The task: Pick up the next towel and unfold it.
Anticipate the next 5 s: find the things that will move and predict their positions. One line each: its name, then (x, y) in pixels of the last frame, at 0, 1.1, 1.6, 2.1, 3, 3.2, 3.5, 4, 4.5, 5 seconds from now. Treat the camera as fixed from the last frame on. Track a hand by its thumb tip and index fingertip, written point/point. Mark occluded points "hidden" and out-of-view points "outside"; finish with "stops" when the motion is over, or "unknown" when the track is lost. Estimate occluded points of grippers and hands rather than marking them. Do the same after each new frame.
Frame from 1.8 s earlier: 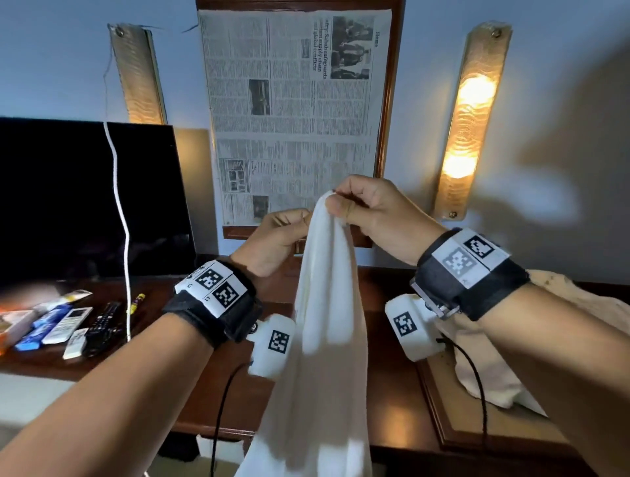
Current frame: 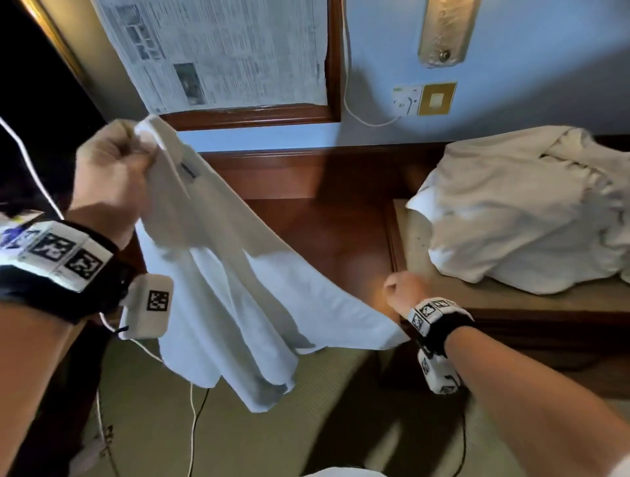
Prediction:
white hotel towel with gold lettering: (241, 280) (236, 290) (215, 308) (234, 303) (290, 280) (259, 310) (238, 297) (247, 273) (256, 301) (229, 331)
left hand: (149, 138)/(159, 148) (162, 145)/(165, 156) (235, 178)/(234, 190) (237, 192)/(236, 208) (262, 226)/(255, 246) (275, 205)/(273, 218) (230, 229)/(235, 238) (185, 279)/(196, 302) (164, 292)/(164, 296) (139, 262)/(143, 262)
right hand: (390, 291)/(386, 299) (358, 350)/(357, 361) (328, 280)/(328, 261) (244, 194)/(248, 199) (296, 136)/(300, 139) (285, 244)/(277, 240) (264, 202)/(255, 205) (273, 151)/(271, 146) (349, 216)/(354, 213) (325, 271)/(331, 268)

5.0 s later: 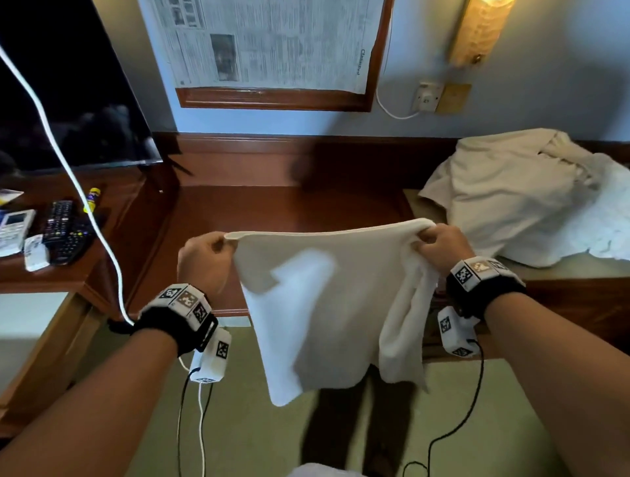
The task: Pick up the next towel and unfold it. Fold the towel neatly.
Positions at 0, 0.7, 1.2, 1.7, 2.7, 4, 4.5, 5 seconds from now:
white hotel towel with gold lettering: (330, 305) (310, 305) (309, 292) (307, 234) (308, 239) (304, 239) (301, 234) (302, 232)
left hand: (232, 238)/(232, 239) (124, 248)/(132, 251) (122, 253)/(132, 246) (161, 170)/(162, 165) (270, 237)/(257, 222) (278, 248)/(264, 232) (276, 260)/(259, 247) (247, 298)/(234, 284)
right hand: (415, 244)/(415, 242) (485, 262)/(479, 256) (473, 241)/(477, 235) (432, 172)/(436, 166) (357, 233)/(363, 219) (353, 245)/(361, 231) (352, 261)/(361, 246) (368, 286)/(379, 268)

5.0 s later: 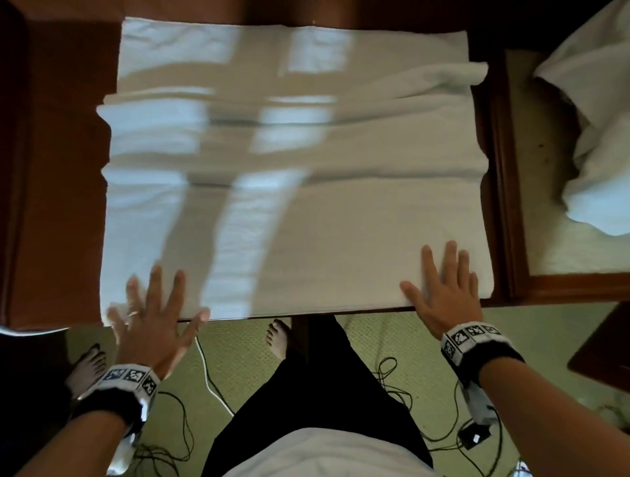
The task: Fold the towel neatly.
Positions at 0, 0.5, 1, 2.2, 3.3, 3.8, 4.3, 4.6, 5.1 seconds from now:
white hotel towel with gold lettering: (295, 172) (295, 178) (293, 191) (303, 169) (292, 178) (301, 176) (302, 180) (302, 180) (303, 188)
left hand: (202, 312)/(179, 273) (212, 336)/(232, 286) (152, 314)/(164, 318) (142, 177)/(151, 177) (283, 260)/(262, 218) (250, 256)/(242, 216) (200, 167)/(188, 156) (212, 84)/(202, 78) (208, 77)/(206, 58)
right hand: (406, 284)/(429, 248) (419, 314)/(387, 273) (440, 303)/(437, 296) (448, 173)/(440, 169) (411, 226)/(422, 192) (340, 244)/(347, 205) (360, 189)/(364, 176) (398, 98)/(396, 92) (409, 74)/(401, 53)

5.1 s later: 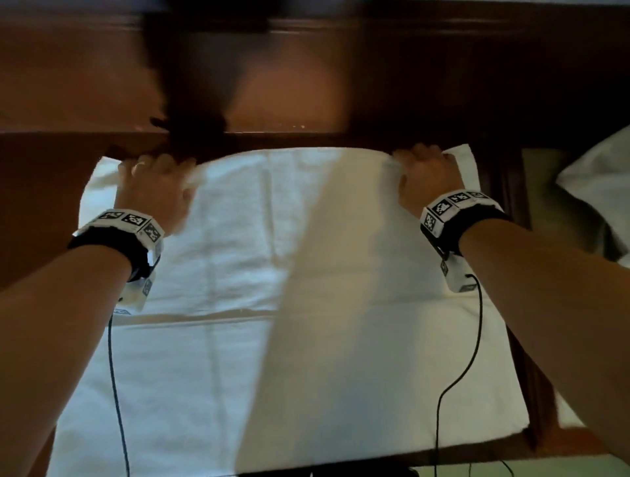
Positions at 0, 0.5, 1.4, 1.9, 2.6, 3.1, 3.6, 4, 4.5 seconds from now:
white hotel towel with gold lettering: (290, 305) (291, 337) (284, 353) (277, 329) (280, 325) (283, 346) (276, 347) (263, 341) (262, 342)
left hand: (182, 194)/(181, 172) (149, 236)/(126, 242) (192, 451)/(197, 412) (187, 442)/(198, 395) (144, 426)/(145, 383) (174, 446)/(161, 389) (172, 415)/(144, 365) (258, 393)/(236, 345) (266, 355)/(230, 322)
right hand: (410, 182)/(401, 157) (450, 212)/(463, 218) (464, 452)/(447, 408) (462, 408)/(435, 368) (386, 418)/(362, 388) (323, 430)/(327, 388) (280, 407)/(290, 367) (427, 373)/(445, 333) (459, 347)/(472, 338)

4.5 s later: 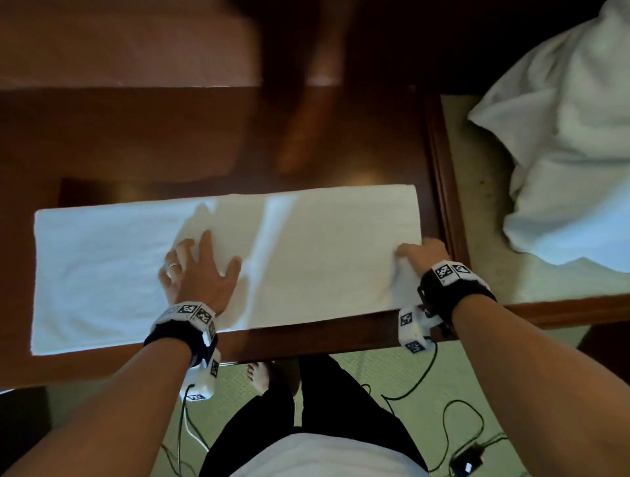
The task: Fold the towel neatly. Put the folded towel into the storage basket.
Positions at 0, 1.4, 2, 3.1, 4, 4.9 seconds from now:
white hotel towel with gold lettering: (236, 264) (330, 217) (327, 225) (323, 238) (405, 205) outside
left hand: (237, 260)/(206, 236) (278, 295)/(290, 261) (262, 288)/(265, 278) (294, 263)/(261, 232) (399, 201)/(377, 175) outside
right hand: (397, 251)/(410, 248) (346, 302)/(345, 283) (357, 317)/(355, 304) (355, 273)/(388, 267) (461, 221)/(473, 223) outside

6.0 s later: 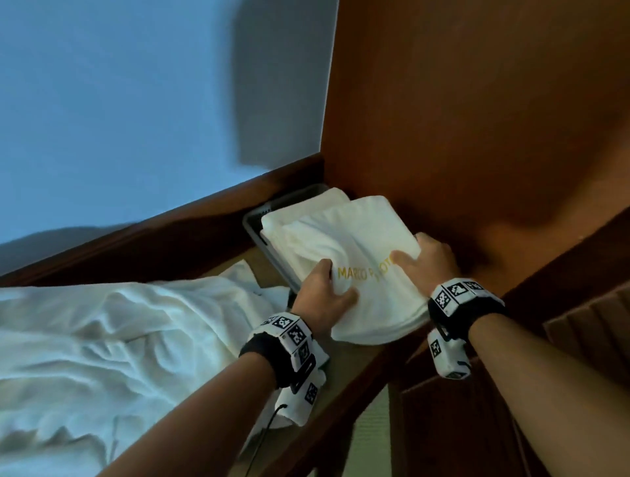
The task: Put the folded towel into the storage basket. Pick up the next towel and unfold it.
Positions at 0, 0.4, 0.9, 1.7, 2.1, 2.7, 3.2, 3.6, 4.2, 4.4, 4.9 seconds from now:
white hotel towel with gold lettering: (359, 266) (328, 236) (328, 249) (330, 245) (328, 226) (328, 226) (328, 226) (328, 226) hidden hidden hidden
white hotel towel with gold lettering: (59, 379) (59, 379) (59, 379) (59, 379) (59, 379) (59, 379) (56, 453) outside outside outside outside
left hand: (356, 287)/(342, 274) (341, 264)/(321, 253) (342, 287)/(315, 280) (347, 300)/(332, 272) (221, 342)/(213, 336) outside outside outside unknown
right hand: (394, 254)/(411, 257) (367, 223)/(375, 221) (392, 245)/(395, 240) (377, 266)/(379, 252) (283, 306)/(285, 310) (3, 423)/(28, 403) outside outside unknown

